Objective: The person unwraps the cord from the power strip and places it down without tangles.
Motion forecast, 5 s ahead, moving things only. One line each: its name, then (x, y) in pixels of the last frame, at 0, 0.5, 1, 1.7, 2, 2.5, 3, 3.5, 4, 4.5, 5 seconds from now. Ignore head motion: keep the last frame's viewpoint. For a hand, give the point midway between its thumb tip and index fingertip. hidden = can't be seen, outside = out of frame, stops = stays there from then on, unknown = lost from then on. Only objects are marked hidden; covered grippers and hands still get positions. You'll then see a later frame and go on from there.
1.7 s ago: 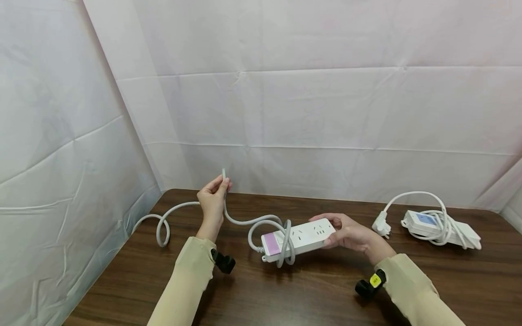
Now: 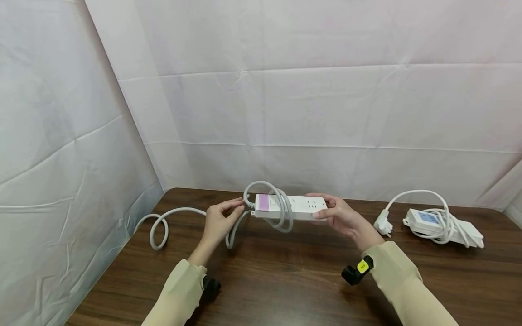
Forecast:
white power strip with purple label and grey cord: (291, 206) (290, 205) (288, 204) (289, 203) (289, 203) (289, 205) (289, 209) (290, 212) (290, 215) (293, 218) (295, 224)
left hand: (252, 202) (252, 210) (256, 212) (253, 217) (253, 219) (249, 218) (244, 212) (238, 205) (231, 198) (228, 193) (224, 191)
right hand: (315, 204) (313, 203) (312, 201) (312, 201) (312, 202) (312, 203) (312, 206) (312, 209) (312, 211) (316, 215) (318, 218)

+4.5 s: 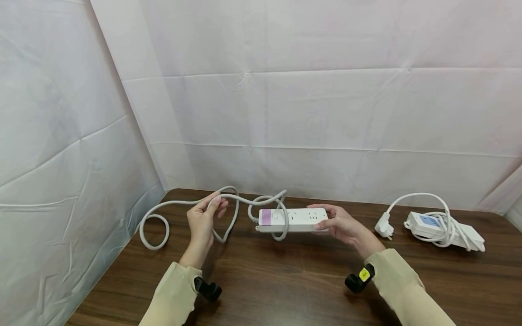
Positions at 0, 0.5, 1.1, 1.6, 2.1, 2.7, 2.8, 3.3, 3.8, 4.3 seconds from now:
white power strip with purple label and grey cord: (293, 219) (295, 225) (293, 222) (294, 215) (294, 208) (293, 205) (292, 205) (290, 210) stops
left hand: (229, 193) (225, 192) (226, 198) (231, 209) (227, 218) (231, 239) (231, 241) (230, 251) (244, 228) (286, 226)
right hand: (316, 216) (318, 220) (318, 216) (318, 212) (318, 206) (314, 203) (313, 203) stops

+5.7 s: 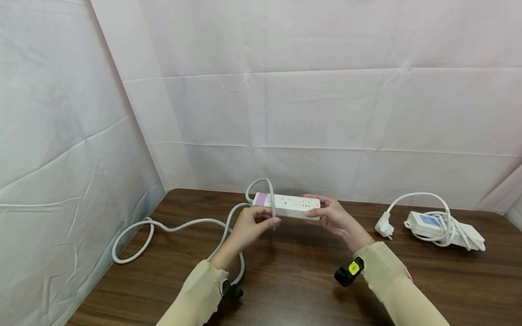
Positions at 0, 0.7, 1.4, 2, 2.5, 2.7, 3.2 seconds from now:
white power strip with purple label and grey cord: (287, 206) (288, 210) (283, 218) (283, 222) (283, 227) stops
left hand: (285, 217) (267, 204) (249, 209) (261, 221) (268, 227) (268, 223) (270, 207)
right hand: (310, 204) (309, 208) (305, 213) (303, 218) (302, 228) (303, 228) (316, 220)

